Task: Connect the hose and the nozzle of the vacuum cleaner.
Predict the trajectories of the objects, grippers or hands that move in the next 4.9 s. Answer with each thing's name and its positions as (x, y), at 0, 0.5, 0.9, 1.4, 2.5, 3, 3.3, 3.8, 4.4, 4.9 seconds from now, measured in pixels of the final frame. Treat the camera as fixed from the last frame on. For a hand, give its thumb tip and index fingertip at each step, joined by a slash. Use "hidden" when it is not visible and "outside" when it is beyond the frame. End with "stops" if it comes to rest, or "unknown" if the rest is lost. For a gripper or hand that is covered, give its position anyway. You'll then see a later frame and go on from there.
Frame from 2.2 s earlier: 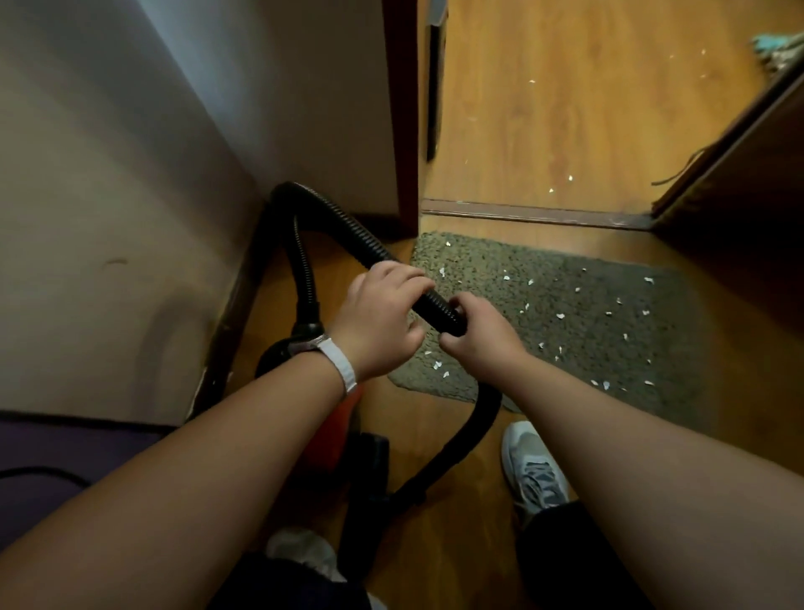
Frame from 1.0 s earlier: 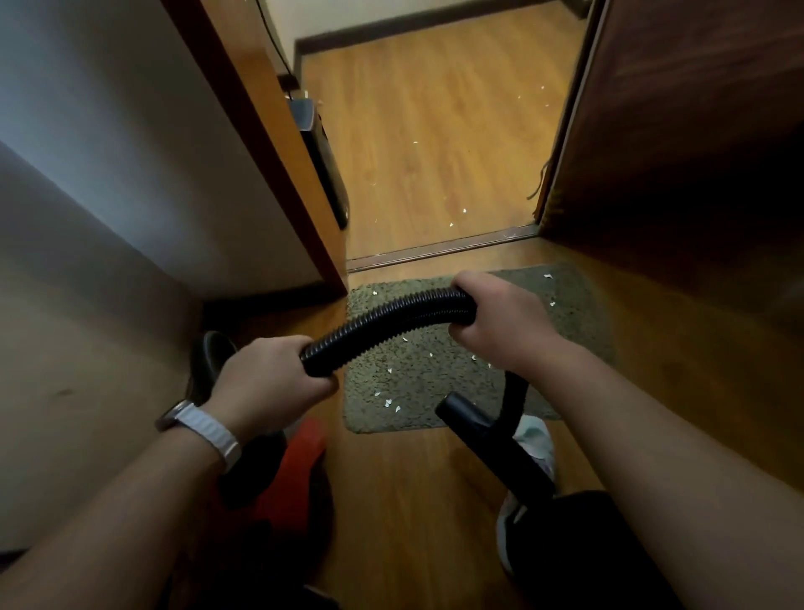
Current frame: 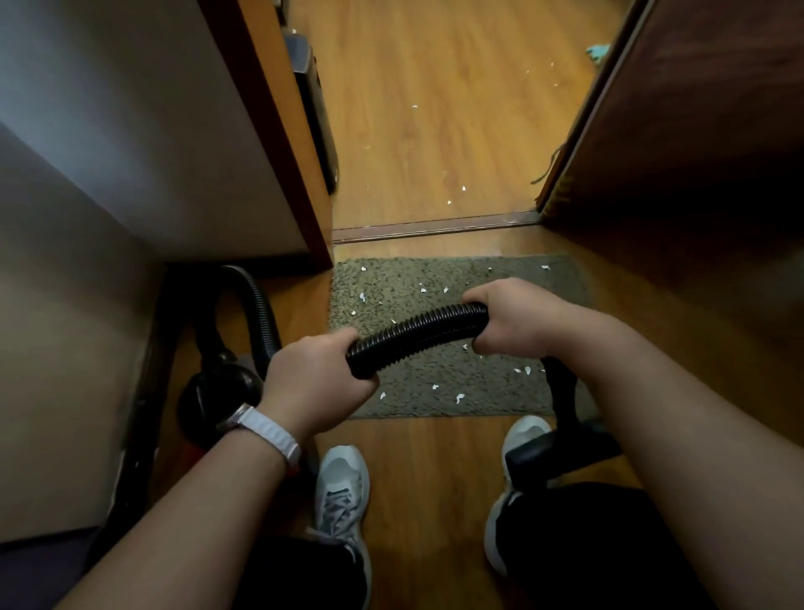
black ribbed vacuum hose with floor nozzle: (417, 333) (416, 353) (459, 342) (446, 319) (532, 473) (543, 470) (535, 473) (510, 466) (434, 491) (368, 510)
left hand: (376, 361)/(359, 357) (380, 424)/(366, 409) (435, 370)/(425, 356) (423, 370)/(402, 378) (444, 342)/(442, 348) (357, 318)/(333, 336) (381, 319)/(368, 327) (370, 317)/(360, 319) (188, 407)/(180, 397) (192, 481)/(175, 423)
right hand: (479, 342)/(463, 330) (467, 355)/(466, 337) (495, 350)/(489, 333) (487, 319)/(482, 279) (559, 356)/(548, 312) (580, 366)/(556, 324) (555, 388)/(557, 359) (503, 377)/(515, 364) (385, 360)/(391, 346) (320, 378)/(325, 364)

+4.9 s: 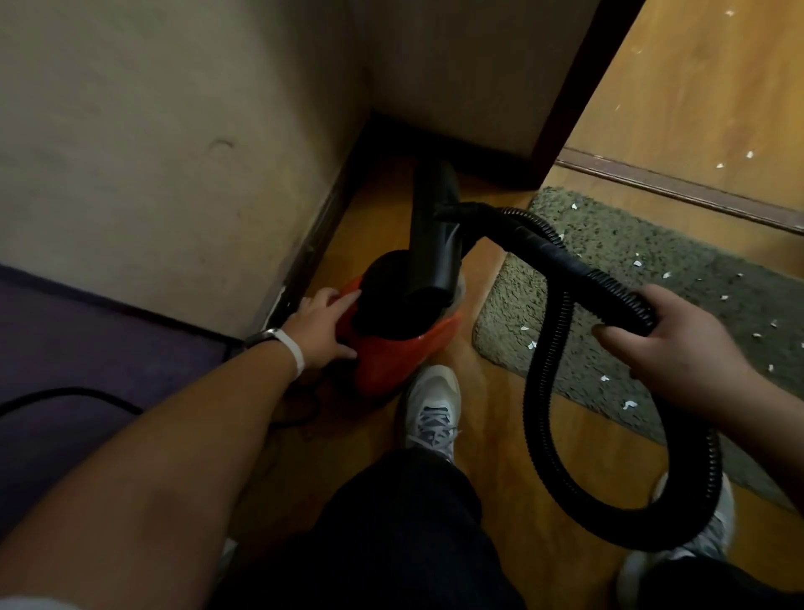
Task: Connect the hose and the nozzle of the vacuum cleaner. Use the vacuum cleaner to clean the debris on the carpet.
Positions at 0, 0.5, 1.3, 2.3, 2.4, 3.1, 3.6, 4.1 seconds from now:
black ribbed vacuum hose with floor nozzle: (616, 524) (591, 506) (636, 540) outside outside (792, 462) (693, 459) (674, 442)
left hand: (357, 354)/(355, 288) (347, 368)/(354, 279) (395, 331)/(383, 280) outside outside (716, 453)/(650, 411) (657, 470)/(585, 425) (665, 451)/(586, 417)
right hand: (594, 330)/(609, 316) (564, 319)/(581, 312) (635, 323)/(653, 317) outside outside outside (733, 326)/(750, 343) (699, 339)/(710, 344)

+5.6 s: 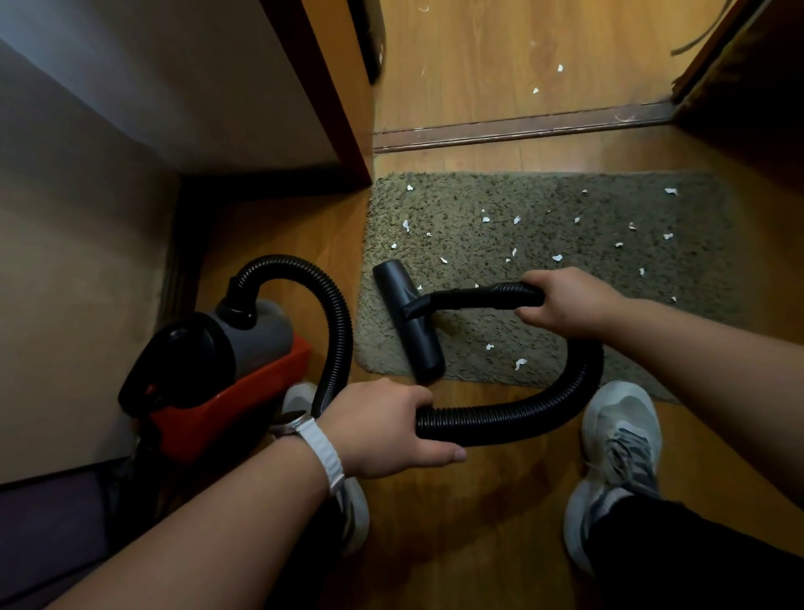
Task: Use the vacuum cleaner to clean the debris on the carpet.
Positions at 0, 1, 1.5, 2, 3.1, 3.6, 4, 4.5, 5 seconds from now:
black ribbed vacuum hose with floor nozzle: (509, 421) (512, 435) (519, 414) (503, 429) (511, 415) (490, 431) (515, 423) (512, 427) (508, 425)
left hand: (467, 449)/(413, 426) (461, 454)/(429, 422) (471, 444)/(437, 414) (458, 456)/(426, 425) (468, 446)/(431, 420) (447, 460)/(416, 431) (462, 453)/(430, 423) (465, 455)/(436, 425) (456, 454)/(428, 425)
right hand: (518, 309)/(525, 300) (511, 328)/(517, 320) (535, 301)/(546, 297) (508, 310)/(512, 304) (516, 292)/(521, 287) (481, 314)/(488, 308) (511, 302)/(517, 298) (509, 303)/(520, 301) (508, 308)/(515, 307)

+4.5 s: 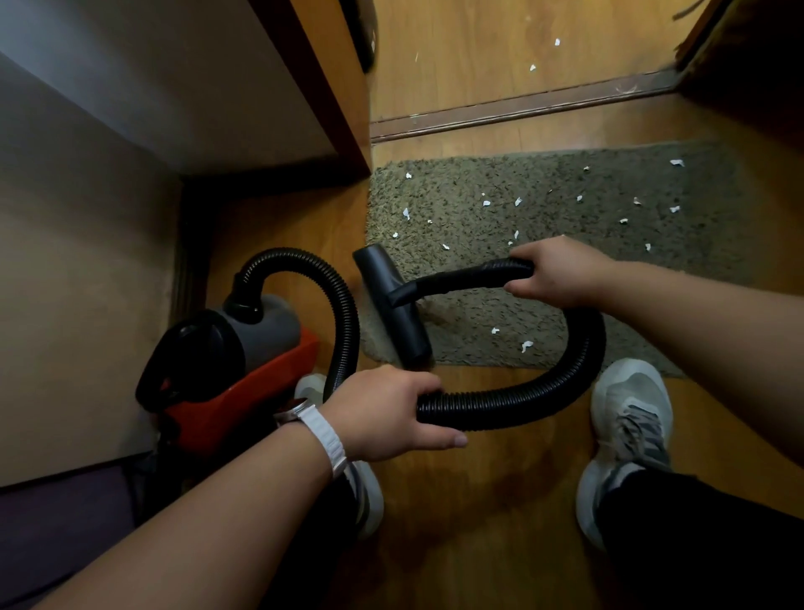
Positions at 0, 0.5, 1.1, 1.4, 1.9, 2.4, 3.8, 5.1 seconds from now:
black ribbed vacuum hose with floor nozzle: (515, 406) (511, 405) (533, 392) (532, 375) (484, 376) (521, 368) (462, 310) (494, 302)
left hand: (467, 434)/(440, 406) (459, 434)/(432, 407) (479, 425)/(453, 395) (479, 413)/(450, 389) (440, 405)/(411, 387) (462, 392)/(419, 372) (397, 309)/(367, 306) (413, 304)/(386, 296)
right hand: (510, 284)/(520, 281) (509, 289)/(516, 288) (539, 273)/(545, 271) (535, 246)/(545, 242) (500, 253)/(509, 252) (544, 254)/(549, 252) (500, 204)/(510, 201) (546, 210)/(555, 208)

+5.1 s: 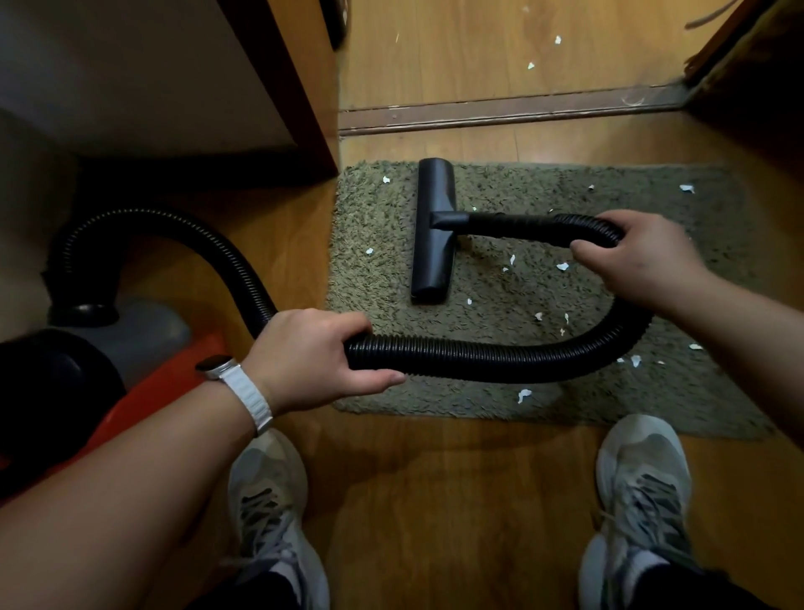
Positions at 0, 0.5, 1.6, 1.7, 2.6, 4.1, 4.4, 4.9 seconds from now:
black ribbed vacuum hose with floor nozzle: (509, 363) (519, 362) (471, 383) (482, 379) (490, 365) (500, 377) (499, 375) (463, 382)
left hand: (403, 372)/(360, 349) (412, 370)/(370, 346) (379, 390)/(337, 364) (388, 384)/(344, 359) (400, 373)/(359, 348) (404, 380)/(362, 355) (400, 380)/(358, 353) (381, 388)/(341, 362)
right hand: (573, 243)/(581, 239) (598, 230)/(603, 224) (511, 256)/(517, 245) (527, 255)/(532, 246) (550, 239)/(553, 227) (548, 262)/(554, 254) (560, 244)/(562, 234) (504, 246)/(506, 238)

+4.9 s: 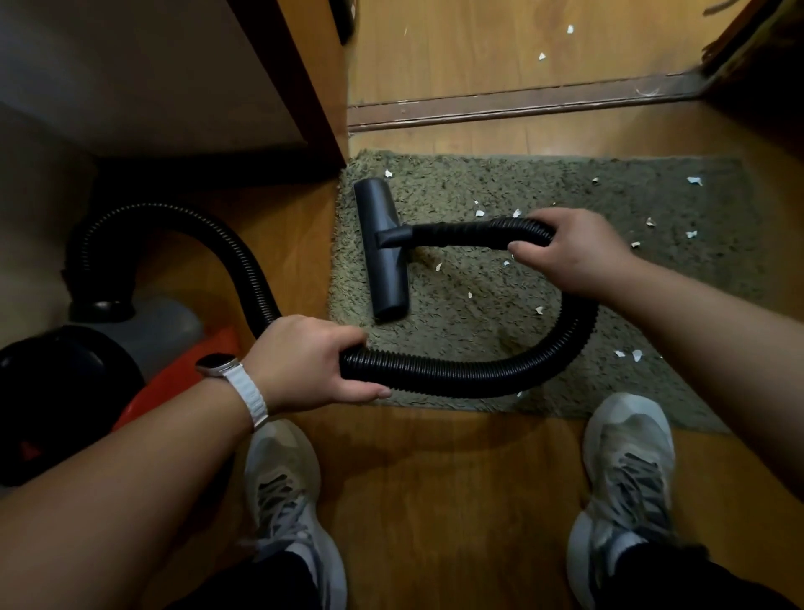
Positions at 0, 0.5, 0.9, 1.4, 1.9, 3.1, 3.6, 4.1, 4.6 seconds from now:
black ribbed vacuum hose with floor nozzle: (471, 379) (494, 368) (510, 357) (479, 342) (439, 331) (456, 331) (487, 328) (508, 336) (538, 382)
left hand: (390, 384)/(351, 359) (405, 376)/(363, 351) (411, 370)/(371, 345) (388, 354)/(354, 332) (359, 343)/(332, 327) (383, 343)/(353, 328) (397, 336)/(366, 315) (416, 339)/(382, 319) (436, 372)/(399, 342)
right hand: (513, 242)/(515, 235) (534, 241)/(542, 234) (561, 228)/(566, 221) (536, 183)/(535, 176) (483, 179)/(491, 185) (504, 170)/(514, 174) (550, 196)/(559, 196) (568, 210)/(575, 205) (587, 263)/(593, 244)

